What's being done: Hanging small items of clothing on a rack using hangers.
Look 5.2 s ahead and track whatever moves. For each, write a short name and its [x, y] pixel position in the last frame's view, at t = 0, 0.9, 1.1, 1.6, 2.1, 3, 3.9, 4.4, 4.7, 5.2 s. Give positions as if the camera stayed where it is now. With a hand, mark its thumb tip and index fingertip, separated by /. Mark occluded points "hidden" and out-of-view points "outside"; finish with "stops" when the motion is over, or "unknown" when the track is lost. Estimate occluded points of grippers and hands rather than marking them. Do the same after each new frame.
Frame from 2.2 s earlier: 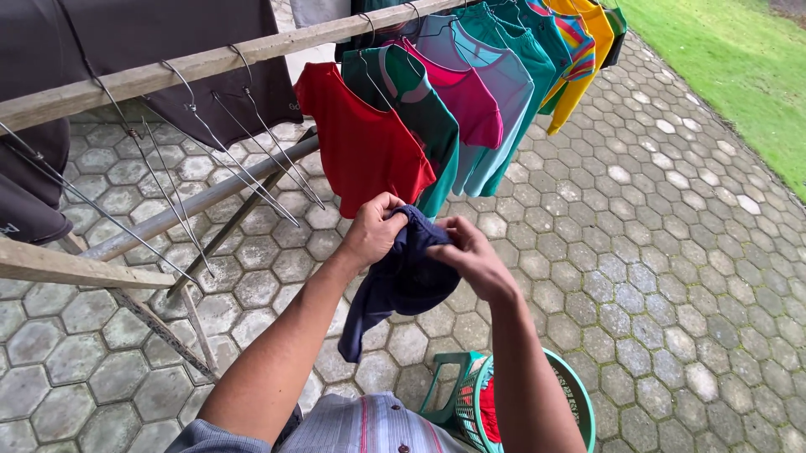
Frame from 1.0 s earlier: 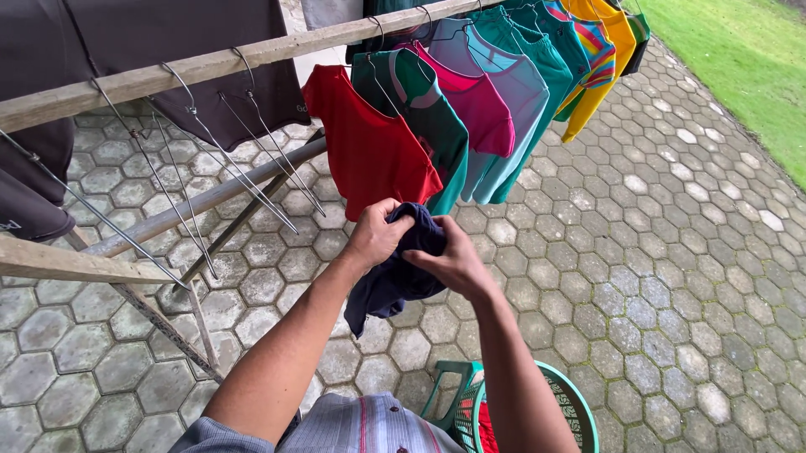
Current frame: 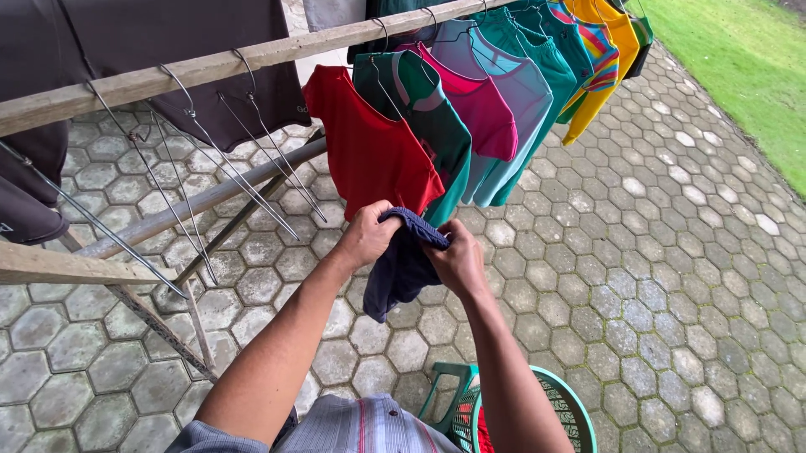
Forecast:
small navy blue pants: [403, 264] [390, 268] [397, 263] [399, 271] [401, 271] stops
left hand: [402, 217]/[400, 224] [396, 223]/[388, 221] [394, 227]/[386, 224] [390, 218]/[396, 215] [390, 244]/[381, 237] [404, 242]/[395, 237] [404, 243]/[400, 242] [389, 240]/[391, 231] [404, 244]/[400, 237] [397, 247]/[391, 242]
right hand: [424, 243]/[437, 235] [414, 252]/[427, 232] [423, 236]/[414, 234] [413, 248]/[417, 242] [434, 236]/[425, 231] [411, 251]/[412, 242] [415, 251]/[410, 248] [417, 255]/[413, 245] [408, 256]/[419, 237] [422, 252]/[415, 242]

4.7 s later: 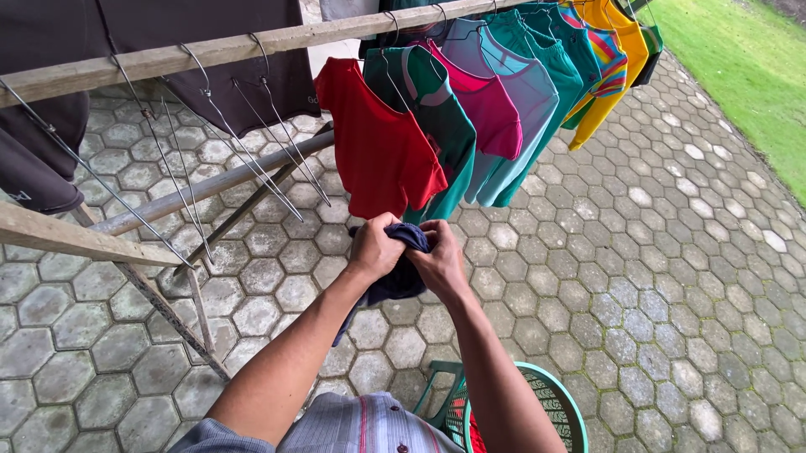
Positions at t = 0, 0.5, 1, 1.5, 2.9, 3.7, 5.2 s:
small navy blue pants: [399, 273] [400, 269] [398, 265] [404, 255] [391, 244] [387, 263] [385, 264]
left hand: [404, 236]/[401, 229] [397, 239]/[392, 234] [395, 227]/[396, 216] [392, 227]/[393, 222] [392, 217]/[384, 221] [388, 224]/[392, 220] [388, 218]/[404, 218]
right hand: [408, 248]/[419, 230] [422, 245]/[416, 234] [409, 249]/[417, 238] [420, 234]/[419, 228] [411, 244]/[416, 221] [408, 236]/[405, 228] [419, 223]/[417, 218]

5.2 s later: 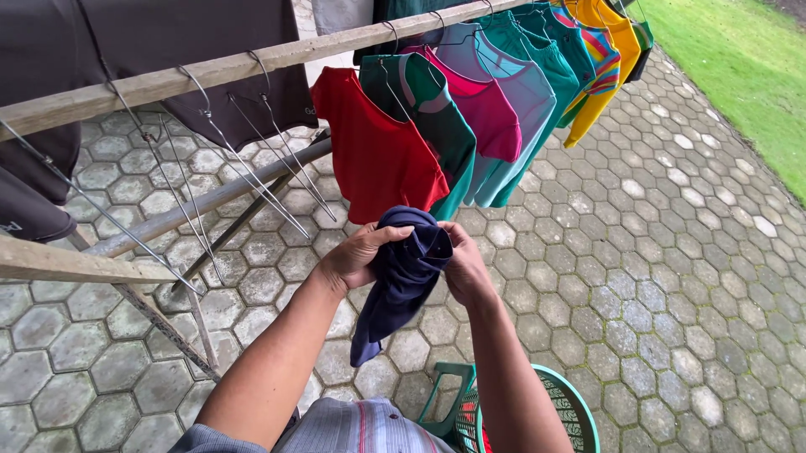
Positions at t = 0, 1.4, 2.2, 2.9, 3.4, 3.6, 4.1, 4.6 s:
small navy blue pants: [403, 274] [398, 252] [426, 233] [426, 233] [429, 238] [424, 242] [411, 264] [411, 288]
left hand: [405, 229]/[420, 228] [408, 206]/[410, 207] [411, 194]/[409, 198] [401, 190]/[401, 189] [398, 187]/[400, 188] [419, 193]/[419, 200] [421, 198]/[425, 207] [430, 206]/[443, 206]
right hand: [433, 232]/[430, 227] [429, 235]/[433, 214] [505, 231]/[500, 232] [495, 222]/[491, 224] [528, 232]/[523, 233] [501, 235]/[498, 235] [453, 228]/[448, 225] [432, 230]/[440, 221]

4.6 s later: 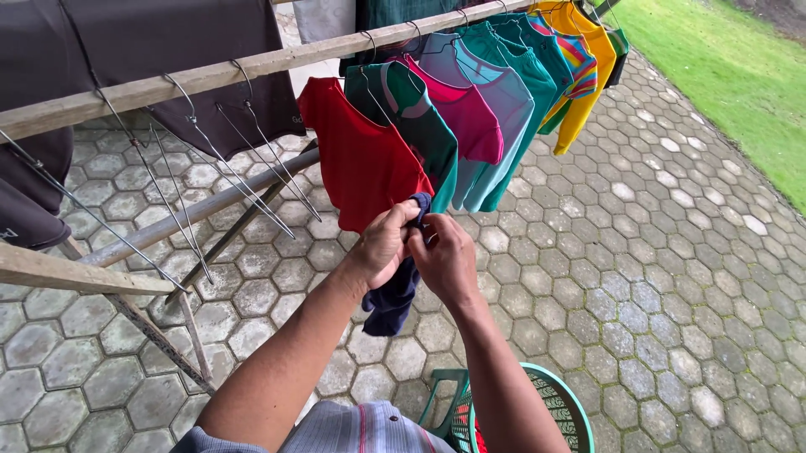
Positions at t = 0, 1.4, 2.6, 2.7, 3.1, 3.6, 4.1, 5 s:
small navy blue pants: [395, 287] [420, 262] [411, 262] [403, 272] [346, 300] [300, 320] [314, 313] [341, 289]
thin wire hanger: [264, 146] [264, 146] [264, 146] [264, 146] [264, 146] [264, 146] [299, 159] [363, 176]
left hand: [411, 207]/[425, 206] [408, 213]/[398, 212] [368, 205]/[373, 205] [366, 215]/[369, 215] [325, 248]/[322, 240] [290, 264]/[286, 257] [306, 262]/[304, 258] [348, 226]/[337, 227]
right hand: [414, 229]/[422, 220] [480, 239]/[480, 228] [477, 226]/[466, 223] [460, 235]/[451, 235] [399, 261]/[393, 259] [299, 185]/[299, 179] [281, 122]/[290, 110] [469, 164]/[461, 169]

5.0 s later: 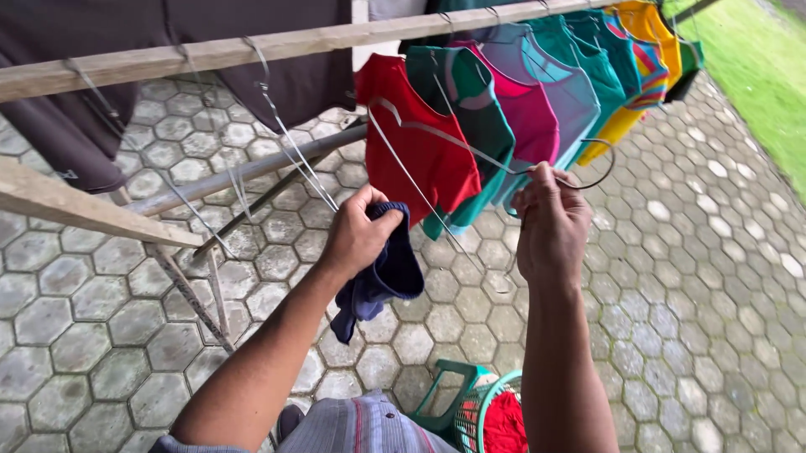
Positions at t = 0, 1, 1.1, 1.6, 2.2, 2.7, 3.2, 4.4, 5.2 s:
small navy blue pants: [384, 274] [420, 259] [423, 260] [427, 262] [448, 267] [447, 263] [432, 249] [415, 223] [411, 215]
thin wire hanger: [447, 170] [445, 228] [441, 232] [441, 244] [465, 242] [472, 237] [456, 218] [437, 170] [442, 150]
left hand: [400, 213]/[388, 211] [380, 169]/[384, 165] [371, 167]/[370, 159] [402, 184]/[396, 179] [446, 201]/[431, 207] [444, 197]/[435, 201] [432, 189]/[421, 184] [400, 140]/[393, 143] [400, 126]/[397, 129]
right hand: [542, 169]/[531, 173] [509, 236]/[499, 238] [501, 238]/[493, 239] [456, 242]/[457, 245] [485, 213]/[482, 218] [501, 205]/[496, 210] [500, 247]/[490, 240] [529, 225]/[529, 226] [507, 258]/[506, 247]

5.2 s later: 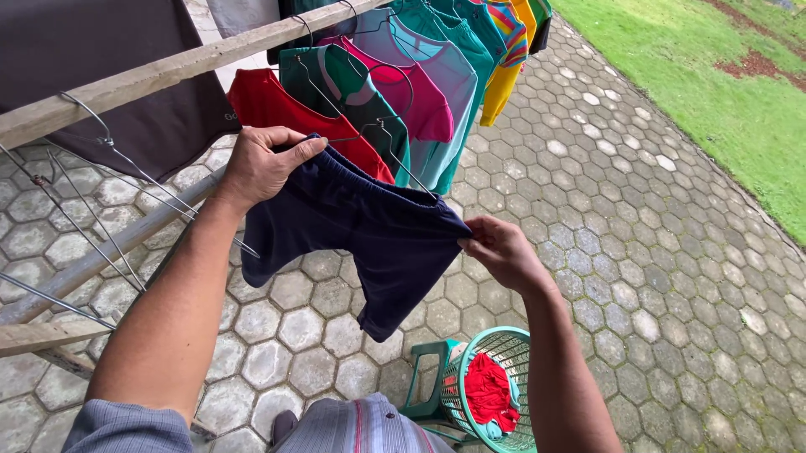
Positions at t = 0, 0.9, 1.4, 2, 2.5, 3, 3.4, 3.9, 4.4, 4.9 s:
small navy blue pants: [359, 229] [372, 229] [397, 227] [421, 222] [421, 230] [426, 232] [417, 232] [410, 240] [390, 233] [387, 228]
thin wire hanger: [371, 161] [386, 154] [425, 180] [470, 186] [457, 189] [459, 194] [458, 191] [434, 192] [419, 166] [398, 146]
left hand: [321, 145]/[319, 148] [345, 137]/[332, 135] [391, 160]/[385, 155] [337, 149]/[342, 159] [397, 164]/[393, 153] [389, 145]/[387, 160] [368, 156]/[372, 173] [404, 171]/[392, 170] [369, 151]/[363, 151] [351, 138]/[350, 140]
right hand: [462, 242]/[458, 232] [474, 237]/[483, 231] [442, 151]/[438, 146] [509, 155]/[506, 161] [493, 157]/[490, 162] [493, 164]/[490, 169] [495, 157]/[492, 163] [462, 165]/[458, 161] [480, 217]/[480, 213] [491, 231]/[487, 213]

